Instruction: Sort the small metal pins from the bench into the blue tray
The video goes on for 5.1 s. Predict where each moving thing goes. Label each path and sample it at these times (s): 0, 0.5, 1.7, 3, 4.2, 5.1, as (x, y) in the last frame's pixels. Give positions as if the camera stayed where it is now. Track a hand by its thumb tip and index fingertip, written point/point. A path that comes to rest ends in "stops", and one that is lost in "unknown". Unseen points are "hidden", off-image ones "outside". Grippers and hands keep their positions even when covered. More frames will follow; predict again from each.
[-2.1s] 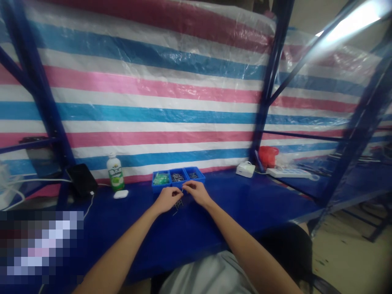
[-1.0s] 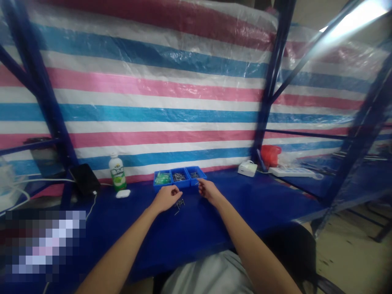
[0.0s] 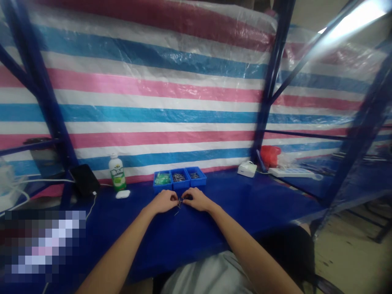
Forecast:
small metal pin: (181, 201) (185, 196) (182, 190) (195, 178) hidden hidden
left hand: (178, 202)/(178, 203) (180, 196)/(180, 198) (180, 188)/(180, 190) (180, 189)/(180, 191) (178, 198)/(179, 198) (177, 200)/(180, 200)
right hand: (184, 201)/(182, 198) (186, 197)/(183, 190) (184, 188)/(185, 194) (196, 177)/(194, 180) (191, 188)/(187, 189) (188, 195)/(187, 197)

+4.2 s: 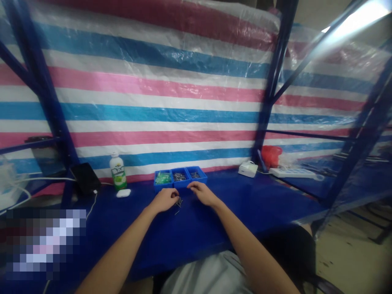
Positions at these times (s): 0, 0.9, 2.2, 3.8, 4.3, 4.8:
small metal pin: hidden hidden (182, 201) (188, 184) (189, 180) (199, 175)
right hand: (192, 188)/(188, 188) (189, 194)/(188, 196) (185, 199)/(183, 201) (191, 186)/(186, 184) (191, 183)/(188, 180) (199, 177)/(198, 181)

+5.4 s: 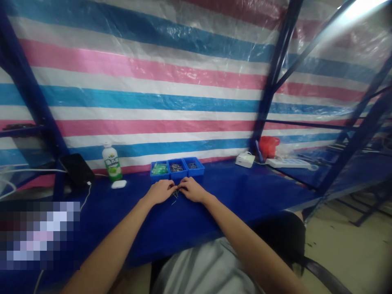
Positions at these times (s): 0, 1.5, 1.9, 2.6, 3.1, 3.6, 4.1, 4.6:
small metal pin: hidden hidden (176, 190) (186, 176) (194, 170) hidden hidden hidden
right hand: (180, 189)/(176, 189) (185, 181)/(183, 181) (178, 192)/(174, 190) (187, 176)/(185, 174) (195, 168)/(193, 173) (179, 191)/(173, 189) (180, 190)/(178, 191) (181, 189)/(179, 190)

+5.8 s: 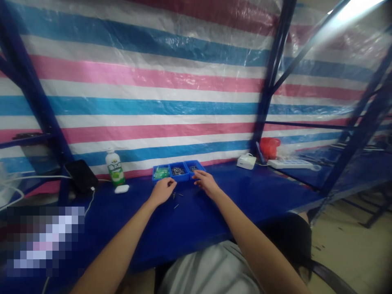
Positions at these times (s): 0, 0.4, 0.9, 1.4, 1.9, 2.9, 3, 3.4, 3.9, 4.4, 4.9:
thin-framed eyeglasses: hidden hidden hidden (237, 243) (226, 258) (177, 220) (170, 216) (103, 189) (100, 194) (98, 196) (98, 196)
small metal pin: (181, 194) (181, 194) (181, 194) (181, 194) (181, 194) (181, 194) (181, 194) (181, 194) (185, 185) (189, 176) (196, 171)
left hand: (176, 182)/(176, 185) (175, 176)/(176, 176) unknown
right hand: (195, 172)/(194, 172) (207, 168)/(205, 166) unknown

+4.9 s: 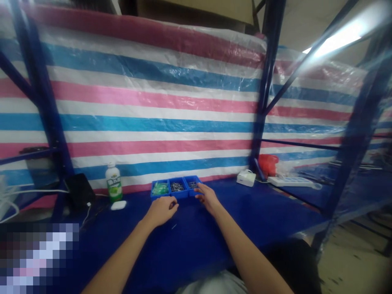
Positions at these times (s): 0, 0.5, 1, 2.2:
small metal pin: hidden hidden (178, 215) (185, 199)
left hand: (176, 205)/(175, 207) (173, 215)/(172, 216) stops
right hand: (197, 184)/(196, 186) (188, 202)/(186, 203) (180, 213)/(178, 215) (187, 197)/(186, 196)

